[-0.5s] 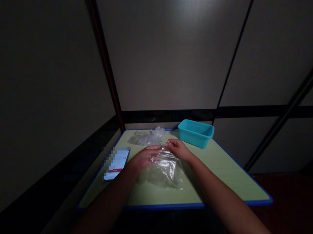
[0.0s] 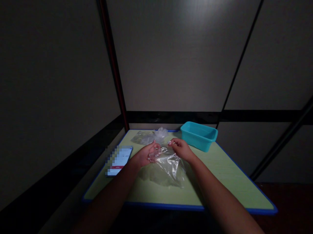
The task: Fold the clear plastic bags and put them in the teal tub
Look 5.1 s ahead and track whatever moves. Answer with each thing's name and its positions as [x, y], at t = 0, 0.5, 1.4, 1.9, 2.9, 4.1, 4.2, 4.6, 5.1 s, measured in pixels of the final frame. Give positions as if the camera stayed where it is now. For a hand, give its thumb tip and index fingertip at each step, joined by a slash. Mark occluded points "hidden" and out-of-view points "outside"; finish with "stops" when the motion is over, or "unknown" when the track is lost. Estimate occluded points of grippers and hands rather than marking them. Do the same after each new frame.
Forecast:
clear plastic glove: [166, 166] [167, 165] [167, 166] [166, 165] [164, 170] [166, 162] stops
smartphone: [119, 161] [119, 161] [124, 158] [127, 152] [123, 151] stops
left hand: [156, 140]/[159, 148] [120, 134]/[125, 144] [124, 169]/[114, 156] [128, 160]/[119, 149] [166, 150]/[164, 155] [158, 148]/[156, 149] [157, 145]/[154, 146] [154, 140]/[153, 140] [158, 147]/[159, 143]
right hand: [169, 143]/[170, 147] [171, 141]/[172, 145] [170, 142]/[171, 146] [170, 142]/[171, 146] [166, 147]/[168, 151] [174, 140]/[177, 145] stops

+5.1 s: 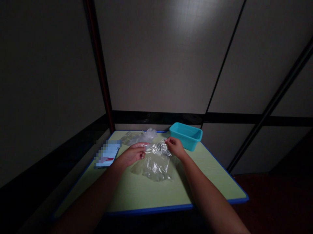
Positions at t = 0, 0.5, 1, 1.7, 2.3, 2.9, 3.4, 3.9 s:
clear plastic glove: [156, 162] [155, 162] [156, 160] [158, 157] [158, 156] [160, 153] stops
left hand: [147, 148]/[148, 144] [145, 145]/[143, 144] [142, 145]/[141, 142] [141, 142]/[143, 141] [143, 142]/[146, 143] [148, 153]/[152, 153] [146, 148]/[148, 148] [142, 140]/[142, 144]
right hand: [165, 139]/[167, 144] [164, 140]/[166, 145] [166, 138]/[168, 143] [167, 136]/[169, 142] [168, 136]/[168, 140] [173, 132]/[173, 138] [176, 131]/[175, 137] [174, 133]/[173, 138]

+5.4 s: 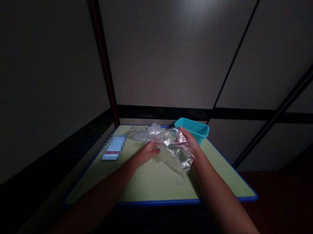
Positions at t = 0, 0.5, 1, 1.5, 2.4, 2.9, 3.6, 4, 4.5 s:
clear plastic glove: [172, 153] [171, 153] [166, 151] [165, 153] [164, 166] [164, 166] [163, 166] [161, 163] [165, 157]
left hand: [161, 150]/[162, 141] [158, 146]/[158, 144] [153, 141]/[153, 145] [153, 140]/[149, 143] [158, 152]/[160, 147] [157, 149]/[161, 148] [159, 152]/[161, 145] [153, 145]/[150, 145] [157, 146]/[157, 141]
right hand: [179, 128]/[180, 129] [177, 129]/[178, 132] [180, 127]/[181, 131] [175, 131]/[177, 136] [166, 141]/[165, 145] [164, 140]/[165, 145] [165, 139]/[167, 143] [171, 137]/[171, 141] [177, 140]/[177, 143]

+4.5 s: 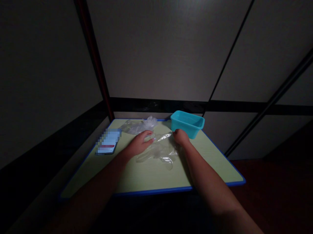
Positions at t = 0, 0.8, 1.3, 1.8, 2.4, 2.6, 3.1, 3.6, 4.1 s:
left hand: [153, 139]/[154, 134] [159, 148]/[163, 146] [160, 148]/[165, 145] [158, 149]/[165, 144] [159, 147]/[164, 144] [157, 147]/[163, 143] [159, 146]/[163, 143] [157, 142]/[160, 140] [156, 144]/[159, 145]
right hand: [173, 132]/[173, 135] [187, 133]/[182, 131] [173, 154]/[171, 140] [160, 161]/[153, 151] [160, 158]/[153, 155] [168, 150]/[158, 147] [162, 158]/[154, 158] [162, 168]/[159, 159] [145, 184]/[144, 162]

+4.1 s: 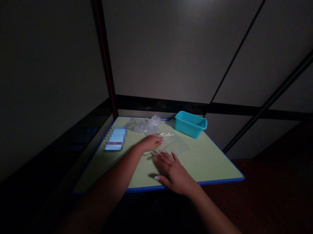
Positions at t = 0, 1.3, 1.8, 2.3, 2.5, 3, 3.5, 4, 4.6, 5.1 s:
clear plastic glove: [166, 145] [169, 154] [167, 154] [168, 154] [167, 154] [168, 153] [167, 155] [168, 155] [166, 155] [164, 154]
left hand: [162, 142]/[164, 143] [168, 160]/[169, 142] [167, 161]/[168, 141] [165, 169]/[167, 143] [164, 164]/[165, 141] [165, 162]/[165, 141] unknown
right hand: [156, 179]/[153, 159] [174, 149]/[174, 139] [171, 144]/[169, 134] [172, 139]/[170, 130] [170, 143]/[169, 134] [174, 140]/[174, 132] [168, 145]/[167, 137] [169, 146]/[168, 136] [173, 144]/[171, 135] [174, 152]/[170, 142]

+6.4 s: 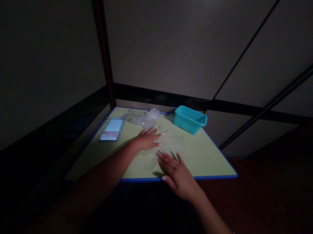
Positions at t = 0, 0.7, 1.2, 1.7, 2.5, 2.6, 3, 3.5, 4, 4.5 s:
left hand: [160, 145]/[162, 135] [160, 145]/[161, 135] [161, 137]/[163, 134] [161, 153]/[163, 134] [148, 158]/[155, 131] stops
right hand: [162, 177]/[157, 162] [161, 170]/[152, 160] [167, 158]/[159, 151] [167, 161]/[162, 151] [162, 172]/[154, 158] [162, 170]/[156, 155] [160, 168]/[157, 149] [159, 169]/[157, 150] [165, 172]/[161, 156] [165, 172]/[161, 156]

